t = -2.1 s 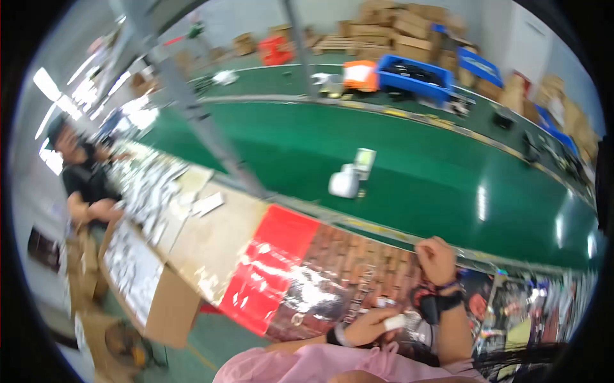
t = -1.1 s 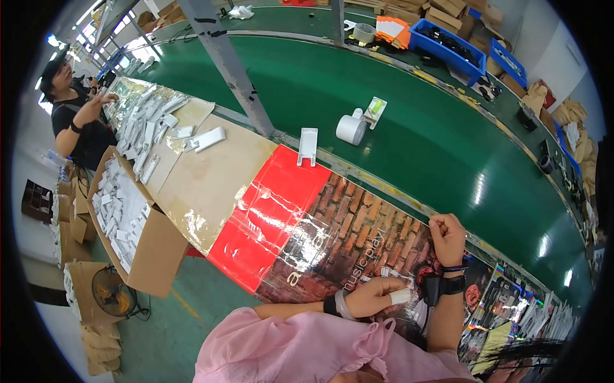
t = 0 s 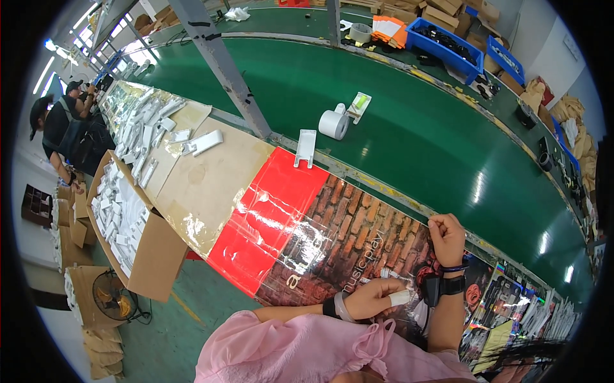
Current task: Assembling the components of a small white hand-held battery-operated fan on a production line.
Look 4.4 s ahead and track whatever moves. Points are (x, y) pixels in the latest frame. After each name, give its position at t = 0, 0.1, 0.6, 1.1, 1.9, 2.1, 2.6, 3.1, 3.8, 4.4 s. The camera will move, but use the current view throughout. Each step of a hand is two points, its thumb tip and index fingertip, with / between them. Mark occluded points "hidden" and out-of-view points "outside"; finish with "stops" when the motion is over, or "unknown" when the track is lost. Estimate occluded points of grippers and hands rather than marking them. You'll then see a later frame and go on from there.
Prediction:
small white hand-held fan with green battery: (342, 117) (342, 117) (342, 117) (329, 116) (350, 144) (368, 185) (378, 245) (416, 287) (432, 283) (429, 286)
left hand: (404, 299)/(405, 303) (405, 300)/(405, 303) (405, 302)/(409, 302) (395, 290)/(402, 287) (360, 244)/(363, 228) (348, 229)/(354, 213) (376, 239)/(385, 230) (392, 262)/(415, 277) (402, 278)/(405, 274) (401, 283)/(407, 271)
right hand: (433, 222)/(434, 221) (433, 222)/(434, 221) (390, 226)/(390, 210) (352, 115)/(342, 95) (357, 159)/(365, 159) (369, 200)/(369, 199) (393, 262)/(391, 262) (416, 299)/(422, 243) (431, 295)/(465, 253) (419, 303)/(459, 261)

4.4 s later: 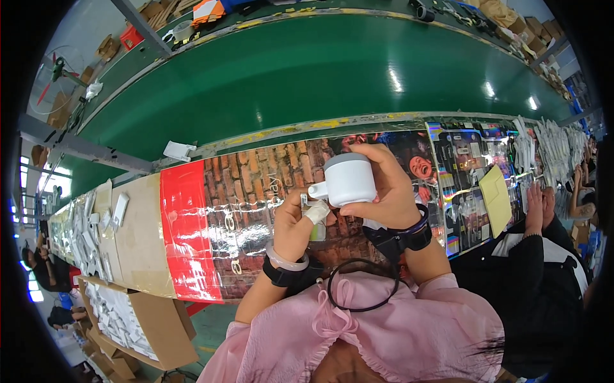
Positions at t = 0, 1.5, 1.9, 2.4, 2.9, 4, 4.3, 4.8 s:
small white hand-held fan with green battery: (334, 191) (321, 202) (315, 200) (313, 195) (320, 196) (320, 204) (319, 214) (320, 207)
left hand: (320, 206)/(320, 192) (320, 210)/(330, 203) (316, 207)/(326, 203) (322, 221)/(326, 202) (325, 216)/(325, 204) (329, 223)/(335, 202) (320, 220)/(337, 210) (330, 219)/(332, 207)
right hand: (343, 213)/(352, 147) (335, 208)/(307, 156) (330, 205)/(299, 154) (336, 194)/(309, 137) (344, 210)/(320, 138) (340, 215)/(302, 155) (351, 219)/(310, 148) (344, 222)/(308, 154)

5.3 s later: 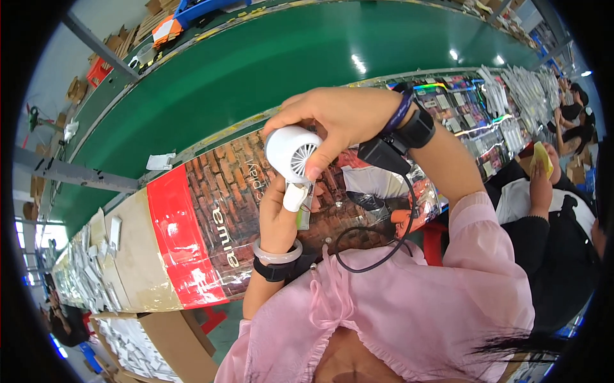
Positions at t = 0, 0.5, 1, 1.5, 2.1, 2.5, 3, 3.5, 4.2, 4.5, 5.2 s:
small white hand-held fan with green battery: (296, 172) (301, 180) (301, 176) (280, 189) (188, 245) (183, 252) (186, 238) (200, 214) (239, 192) stops
white plastic fan handle cover: (160, 162) (160, 162) (160, 162) (160, 162) (158, 166) (159, 159) (152, 215) (214, 222) (270, 208) (274, 218) (263, 216)
left hand: (300, 186)/(306, 173) (306, 186)/(294, 169) (304, 181)/(307, 166) (250, 168)/(281, 154) (166, 257)/(175, 226) (162, 264)/(169, 234) (163, 248)/(172, 222) (184, 216)/(200, 190) (224, 191)/(227, 164) (225, 202)/(226, 164) (221, 201)/(232, 164)
right hand: (314, 182)/(268, 140) (329, 194)/(268, 147) (307, 181)/(279, 137) (252, 164)/(253, 148) (169, 168)/(172, 156) (164, 158)/(160, 147) (170, 202)/(146, 206) (248, 232)/(215, 225) (308, 212)/(289, 173) (303, 220)/(284, 188) (297, 227)/(296, 224)

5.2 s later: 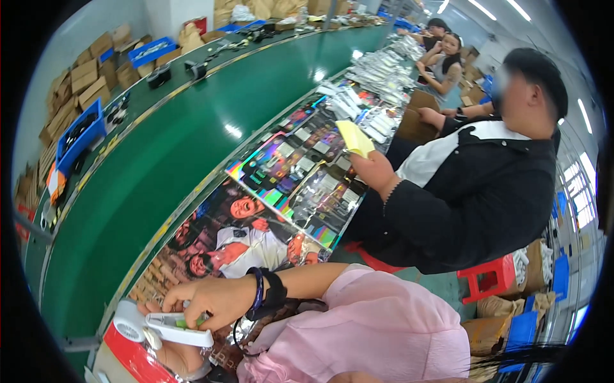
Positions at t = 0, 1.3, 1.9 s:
small white hand-held fan with green battery: (156, 326) (156, 325) (130, 302)
white plastic fan handle cover: (180, 334) (172, 319) (147, 310)
left hand: (149, 335)/(141, 303) (150, 346)/(133, 313) (123, 297)/(118, 283)
right hand: (206, 333)/(203, 332) (196, 317)/(182, 301) (202, 303)/(193, 294)

